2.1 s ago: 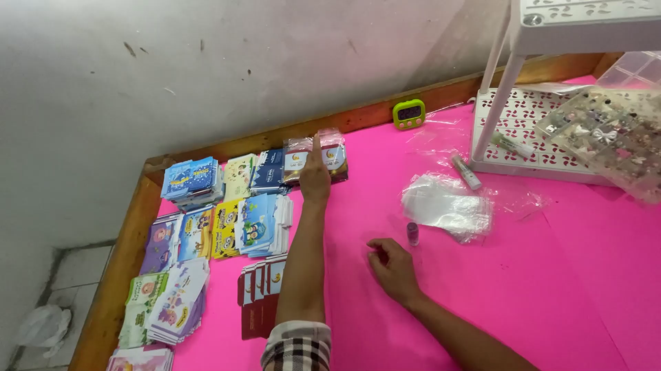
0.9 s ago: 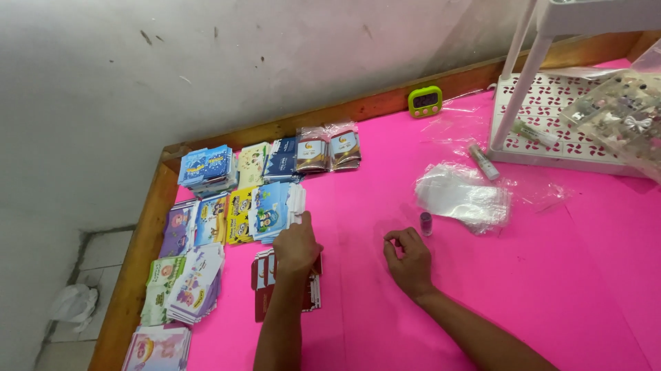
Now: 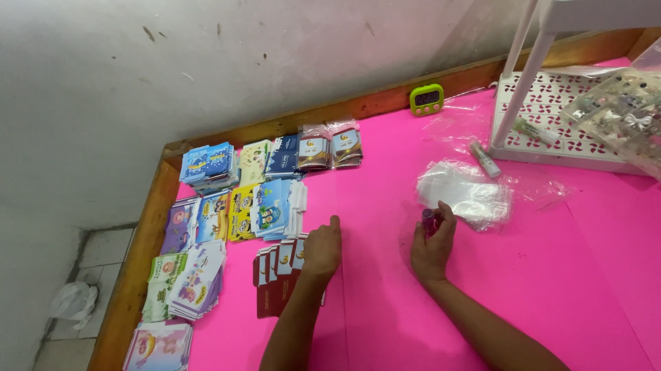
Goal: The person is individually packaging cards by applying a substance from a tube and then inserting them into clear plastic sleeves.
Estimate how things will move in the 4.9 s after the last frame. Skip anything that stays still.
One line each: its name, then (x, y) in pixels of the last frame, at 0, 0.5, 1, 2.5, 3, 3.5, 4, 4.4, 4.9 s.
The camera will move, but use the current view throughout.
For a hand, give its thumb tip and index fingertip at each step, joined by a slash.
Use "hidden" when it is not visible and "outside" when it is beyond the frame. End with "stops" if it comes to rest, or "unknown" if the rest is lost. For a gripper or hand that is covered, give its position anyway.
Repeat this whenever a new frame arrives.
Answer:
purple glue stick: (429, 222) (420, 214) (421, 211) (398, 216) (380, 220) (390, 208) (428, 201) (411, 205) (414, 212)
maroon printed card envelope: (307, 263) (387, 237) (381, 234) (356, 236) (356, 238) (362, 241) (369, 239) (366, 238) (365, 243)
left hand: (330, 247)/(333, 231) (361, 233)/(358, 192) (382, 210)/(383, 187) (375, 243)/(379, 192) (376, 243)/(382, 196) (376, 243)/(384, 201) (392, 244)/(396, 222) stops
right hand: (417, 225)/(439, 203) (419, 222)/(430, 206) (420, 220)/(429, 199) (395, 222)/(408, 208) (381, 224)/(377, 211) (393, 216)/(388, 202) (427, 200)/(444, 183) (405, 211)/(413, 194) (412, 222)/(412, 199)

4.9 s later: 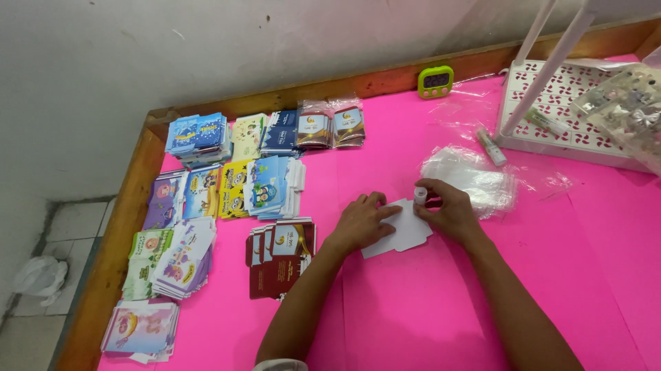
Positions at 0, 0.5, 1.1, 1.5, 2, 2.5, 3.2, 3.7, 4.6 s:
purple glue stick: (419, 199) (429, 213) (440, 226) (443, 199) stops
right hand: (416, 209)/(418, 186) (431, 226)/(418, 205) (445, 228)/(438, 213) (438, 211)/(436, 193) (435, 219)/(437, 198) (411, 237)/(429, 233) (405, 231)/(419, 224) (406, 229)/(415, 216) (409, 245)/(411, 232)

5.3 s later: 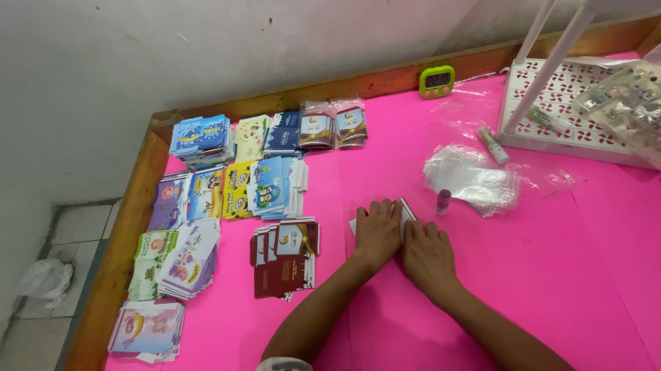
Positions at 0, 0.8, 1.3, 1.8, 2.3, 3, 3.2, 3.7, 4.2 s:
maroon printed card envelope: (402, 220) (389, 227) (385, 228) (398, 222) (401, 223) (402, 220) (402, 220) (399, 211) (412, 196)
left hand: (396, 221)/(398, 204) (371, 231)/(374, 211) (366, 218)/(361, 216) (370, 190)/(379, 189) (383, 222)/(392, 206) (386, 214)/(387, 206) (389, 211)/(386, 205) (381, 205)/(382, 184) (415, 235)/(415, 227)
right hand: (408, 244)/(410, 227) (400, 245)/(409, 226) (400, 245)/(410, 225) (426, 244)/(417, 213) (422, 244)/(413, 231) (381, 259)/(390, 235) (380, 255)/(390, 235) (382, 245)/(389, 229) (420, 209)/(411, 225)

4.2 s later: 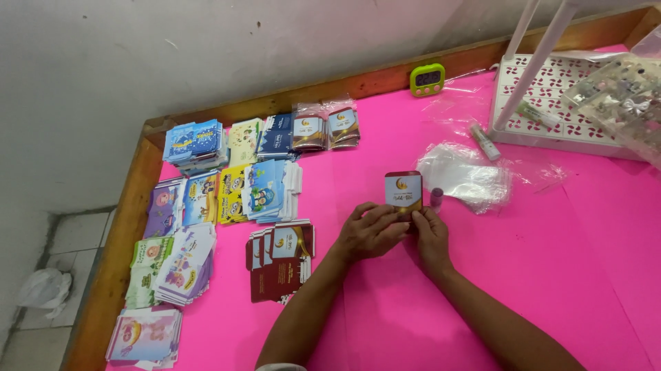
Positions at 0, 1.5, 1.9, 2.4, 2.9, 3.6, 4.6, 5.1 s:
maroon printed card envelope: (404, 195) (379, 195) (380, 199) (384, 199) (381, 191) (378, 207) (382, 191) (381, 196)
clear plastic sleeve: hidden (468, 181) (454, 188) (387, 239) (388, 229) (384, 242) (391, 247) (391, 249)
left hand: (408, 233)/(408, 225) (373, 204)/(354, 173) (375, 207)/(383, 194) (381, 201)/(388, 201) (379, 198)/(382, 189) (383, 214)/(379, 211) (376, 209)/(377, 188) (382, 213)/(377, 193)
right hand: (413, 207)/(404, 224) (464, 188)/(464, 191) (448, 196)/(437, 191) (392, 238)/(389, 235) (405, 221)/(396, 222) (388, 224)/(389, 216) (385, 222)/(388, 221) (387, 220)/(392, 221)

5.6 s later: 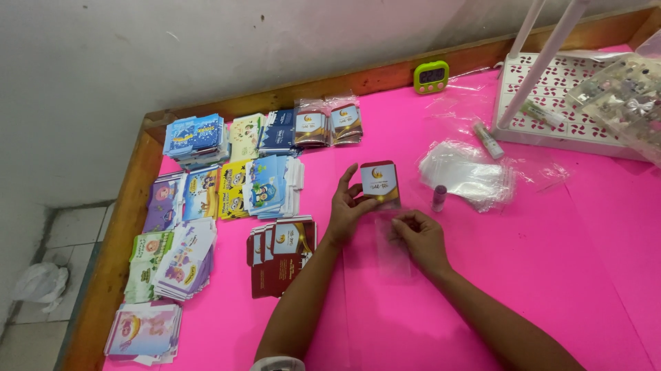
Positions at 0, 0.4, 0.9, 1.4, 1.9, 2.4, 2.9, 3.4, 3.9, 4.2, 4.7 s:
maroon printed card envelope: (380, 187) (373, 200) (374, 208) (367, 203) (373, 205) (373, 212) (386, 212) (391, 229) (393, 231) (393, 223) (396, 236)
clear plastic sleeve: (393, 245) (392, 244) (396, 249) (393, 246) (394, 249) (394, 249) (395, 245) (397, 241) (394, 238) (395, 230) (395, 231)
left hand: (377, 202)/(356, 166) (383, 213)/(380, 193) (390, 218)/(390, 204) (376, 196)/(365, 179) (378, 195)/(367, 185) (380, 208)/(371, 194) (378, 200)/(374, 183) (381, 207)/(386, 201) (388, 208)/(392, 202) (385, 206)/(385, 192) (390, 207)/(388, 209)
right hand: (391, 222)/(392, 220) (395, 223)/(398, 214) (393, 226)/(391, 221) (388, 230)/(396, 218) (385, 233)/(390, 221) (383, 227)/(387, 218) (384, 236)/(390, 205) (389, 230)/(396, 203) (392, 226)/(401, 206) (387, 230)/(399, 200) (393, 225)/(400, 201)

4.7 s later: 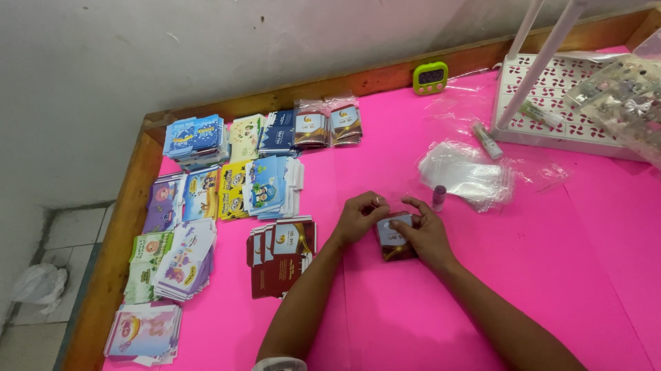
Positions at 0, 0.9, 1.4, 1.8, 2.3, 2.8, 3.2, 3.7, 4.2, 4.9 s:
maroon printed card envelope: (397, 236) (395, 235) (397, 235) (399, 236) (388, 217) (361, 168) (345, 114) (343, 119) (343, 125) (343, 125)
clear plastic sleeve: (396, 231) (395, 229) (397, 229) (399, 231) (387, 214) (360, 164) (344, 108) (342, 114) (342, 121) (342, 121)
left hand: (391, 207)/(388, 209) (385, 209)/(387, 205) (392, 218)/(394, 210) (396, 223)/(397, 211) (380, 202)/(379, 186) (359, 178)/(342, 152) (344, 128)/(329, 96) (341, 125)/(340, 123) (345, 166)/(340, 152) (311, 242)/(311, 235)
right hand: (393, 225)/(401, 201) (388, 221)/(391, 213) (391, 219)/(393, 214) (398, 215)/(398, 211) (400, 219)/(397, 214) (395, 217)/(400, 201) (393, 217)/(392, 208) (394, 218)/(391, 210) stops

